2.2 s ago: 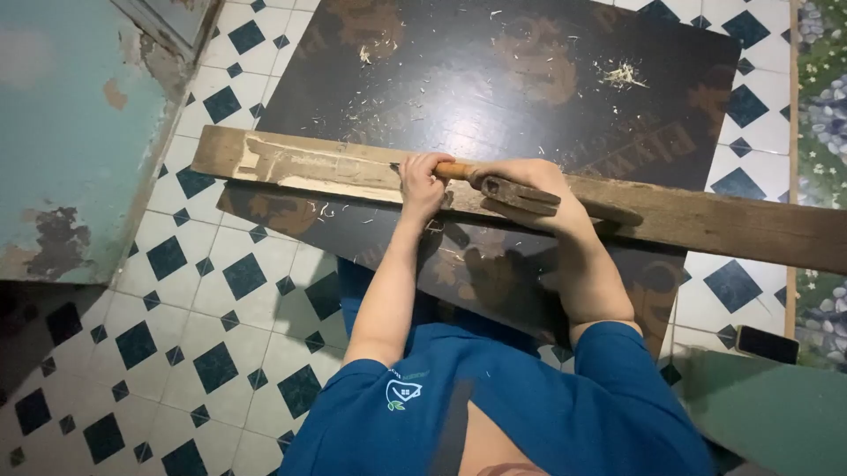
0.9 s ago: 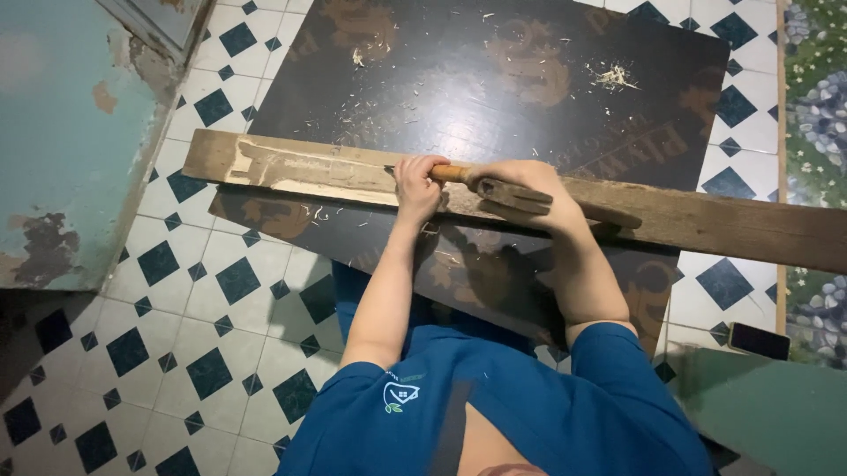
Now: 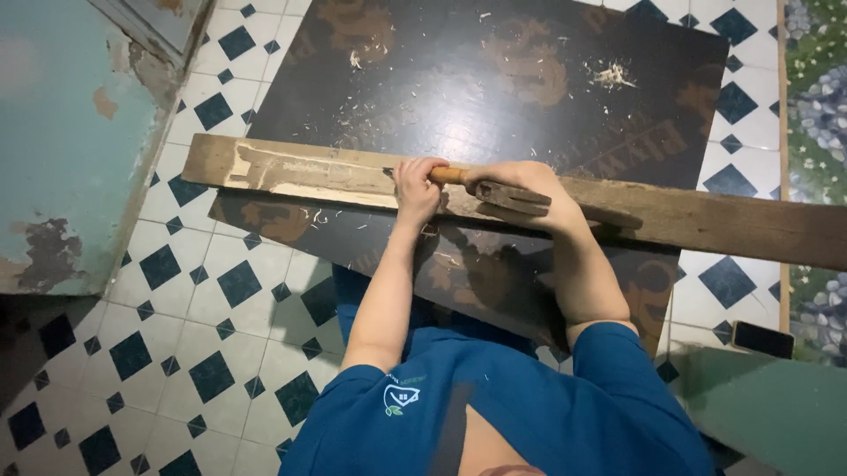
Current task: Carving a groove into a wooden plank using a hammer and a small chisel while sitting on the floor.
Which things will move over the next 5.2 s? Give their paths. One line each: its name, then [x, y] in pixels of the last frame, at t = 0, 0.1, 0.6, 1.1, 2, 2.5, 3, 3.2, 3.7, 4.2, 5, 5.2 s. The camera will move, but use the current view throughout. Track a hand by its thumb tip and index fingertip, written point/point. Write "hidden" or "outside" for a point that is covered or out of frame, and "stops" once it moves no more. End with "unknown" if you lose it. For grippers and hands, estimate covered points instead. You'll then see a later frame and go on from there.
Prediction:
claw hammer with dark handle: [521, 200] [526, 199] [524, 196] [522, 191] [541, 192] [534, 192] [533, 194] [530, 196] [533, 198] [521, 199] [549, 174] [536, 171]
left hand: [440, 179]/[447, 169] [441, 178]/[447, 169] [441, 177]/[445, 168] [442, 175]/[445, 168] [457, 171]/[462, 165] [455, 175]/[463, 164] [457, 172]/[460, 167] [457, 172]/[460, 168] [461, 174]/[460, 169] [461, 176]/[462, 171] [456, 166]/[459, 160] [460, 166]/[456, 164]
right hand: [476, 202]/[468, 181] [481, 205]/[470, 182] [480, 199]/[471, 175] [478, 194]/[469, 175] [491, 196]/[486, 171] [492, 191]/[485, 169] [486, 200]/[483, 174] [486, 202]/[480, 171] [489, 202]/[479, 174] [481, 199]/[473, 172] [497, 181]/[498, 153] [489, 176]/[489, 152]

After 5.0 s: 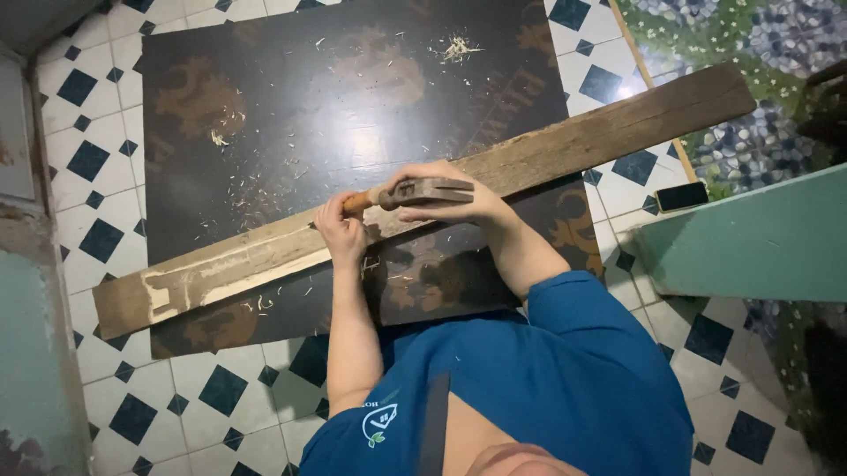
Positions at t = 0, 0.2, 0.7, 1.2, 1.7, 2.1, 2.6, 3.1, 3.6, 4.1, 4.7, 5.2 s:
claw hammer with dark handle: [434, 192] [423, 194] [426, 209] [520, 303] [561, 344] [464, 250] [394, 211] [413, 192] [405, 189] [406, 194] [419, 161] [389, 156]
small chisel with orange wooden handle: [347, 208] [346, 209] [351, 212] [343, 205] [327, 206] [335, 221] [352, 216] [356, 204] [355, 206] [351, 204] [350, 207] [342, 199]
left hand: [358, 204]/[359, 198] [363, 202]/[358, 202] [365, 206]/[364, 203] [347, 205]/[348, 202] [342, 199]/[333, 206] [340, 224]/[347, 212] [355, 218]/[360, 205] [358, 209]/[363, 193] [363, 203]/[363, 194] [359, 204]/[359, 196] [358, 207]/[359, 197] [346, 212]/[347, 190]
right hand: [394, 219]/[383, 195] [385, 218]/[375, 195] [388, 227]/[380, 203] [483, 320]/[474, 296] [523, 361]/[511, 333] [448, 259]/[425, 233] [377, 221]/[372, 198] [393, 210]/[389, 171] [378, 210]/[375, 180] [385, 212]/[375, 185] [395, 195]/[381, 171] [366, 192]/[349, 171]

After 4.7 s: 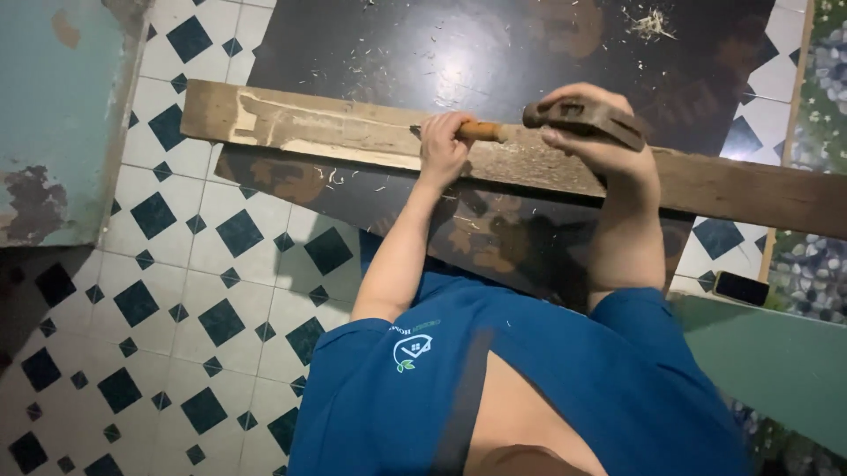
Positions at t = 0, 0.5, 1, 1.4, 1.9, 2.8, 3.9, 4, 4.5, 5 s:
claw hammer with dark handle: [589, 119] [557, 98] [567, 102] [574, 94] [564, 94] [515, 121] [554, 90] [555, 98] [562, 89] [570, 94]
small chisel with orange wooden handle: [462, 130] [459, 118] [462, 121] [464, 125] [451, 111] [417, 103] [445, 115] [450, 112] [462, 110] [461, 110]
left hand: [468, 134]/[476, 125] [455, 132]/[470, 111] [469, 127]/[474, 113] [471, 129]/[475, 119] [463, 109]/[459, 104] [433, 93]/[427, 94] [459, 104]/[451, 105] [463, 110]/[453, 105] [467, 124]/[460, 109] [467, 123]/[459, 109]
right hand: [541, 141]/[541, 109] [510, 122]/[506, 93] [523, 122]/[526, 87] [528, 120]/[524, 90] [522, 131]/[518, 94] [477, 147]/[476, 125] [494, 113]/[511, 94] [496, 115]/[515, 90] [501, 105]/[524, 81] [508, 102]/[528, 81]

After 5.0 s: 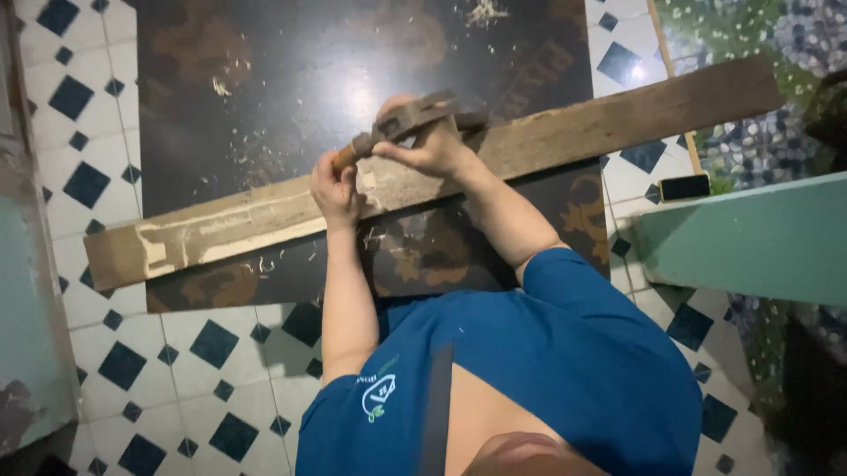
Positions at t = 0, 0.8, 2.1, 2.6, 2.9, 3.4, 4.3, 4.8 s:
claw hammer with dark handle: [417, 116] [410, 121] [420, 128] [425, 124] [406, 140] [410, 138] [404, 135] [431, 135]
small chisel with orange wooden handle: [343, 160] [344, 168] [342, 172] [334, 175] [333, 174] [331, 176] [330, 170] [323, 176]
left hand: [351, 170]/[343, 158] [362, 171]/[357, 163] [371, 172]/[350, 173] [361, 170]/[343, 168] [361, 171]/[340, 169] [360, 176]/[340, 175] [352, 170]/[334, 173] [346, 180]/[329, 177]
right hand: [366, 147]/[376, 120] [378, 149]/[388, 121] [380, 157]/[394, 124] [384, 149]/[397, 118] [374, 175]/[380, 143] [371, 167]/[382, 134] [365, 168]/[378, 135] [389, 164]/[399, 131]

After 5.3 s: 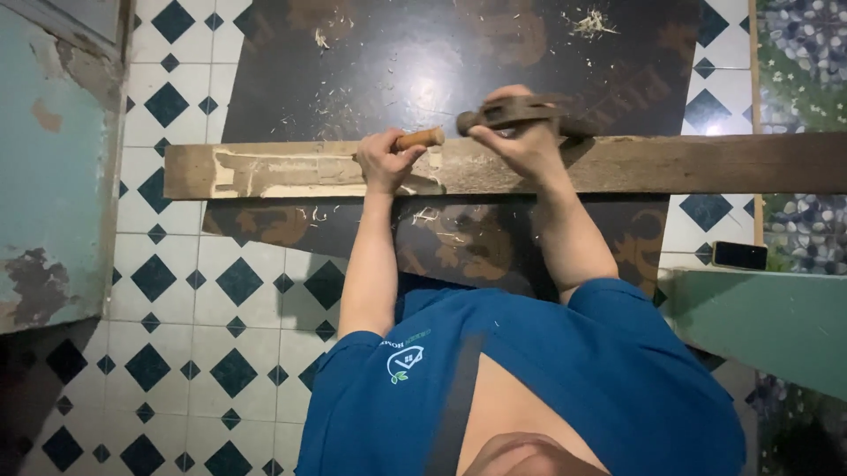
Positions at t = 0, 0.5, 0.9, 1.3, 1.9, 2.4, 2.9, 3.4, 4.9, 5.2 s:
claw hammer with dark handle: [519, 114] [487, 124] [488, 123] [506, 131] [511, 115] [511, 105] [504, 114] [517, 108] [506, 112] [519, 115]
left hand: [424, 150]/[409, 149] [430, 151]/[405, 149] [431, 149]/[405, 150] [421, 143]/[419, 137] [433, 155]/[417, 147] [437, 142]/[421, 147] [449, 153]/[427, 152] [445, 157]/[428, 153] [440, 149]/[418, 146] [431, 151]/[410, 145]
right hand: [470, 132]/[488, 102] [440, 152]/[457, 119] [436, 152]/[457, 120] [463, 151]/[473, 129] [459, 137]/[478, 115] [464, 121]/[486, 103] [459, 132]/[479, 113] [479, 120]/[494, 103] [457, 125]/[481, 129] [461, 124]/[483, 113]

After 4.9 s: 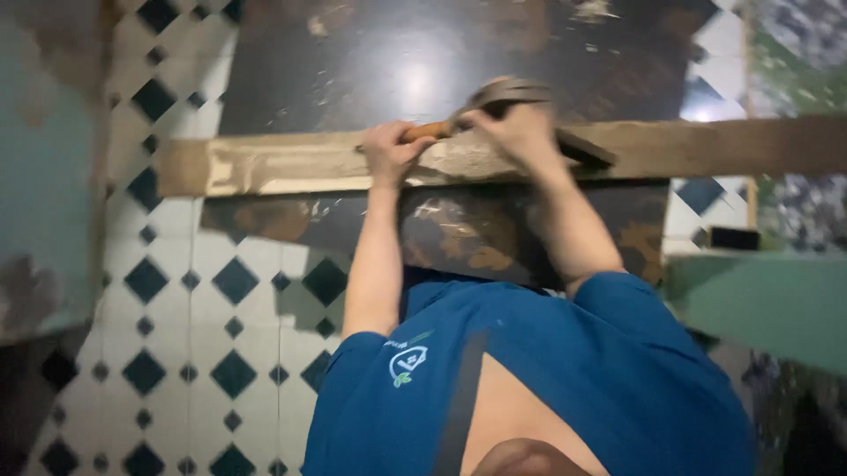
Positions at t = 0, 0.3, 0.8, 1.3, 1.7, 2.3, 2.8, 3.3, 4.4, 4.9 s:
claw hammer with dark handle: [510, 98] [525, 100] [518, 104] [517, 101] [508, 107] [506, 100] [502, 104] [504, 104] [486, 109] [499, 119]
left hand: [442, 138]/[418, 136] [432, 141]/[410, 135] [435, 144]/[410, 136] [433, 144]/[410, 137] [423, 135]/[404, 132] [428, 136]/[407, 133] [430, 139]/[407, 135] [428, 141]/[406, 133] [428, 145]/[410, 144] [435, 146]/[409, 139]
right hand: [461, 112]/[484, 116] [466, 110]/[487, 99] [457, 123]/[479, 107] [453, 104]/[476, 103] [450, 120]/[470, 117] [447, 111]/[468, 102] [442, 127]/[467, 104] [439, 122]/[466, 104] [441, 127]/[460, 115] [441, 145]/[465, 145]

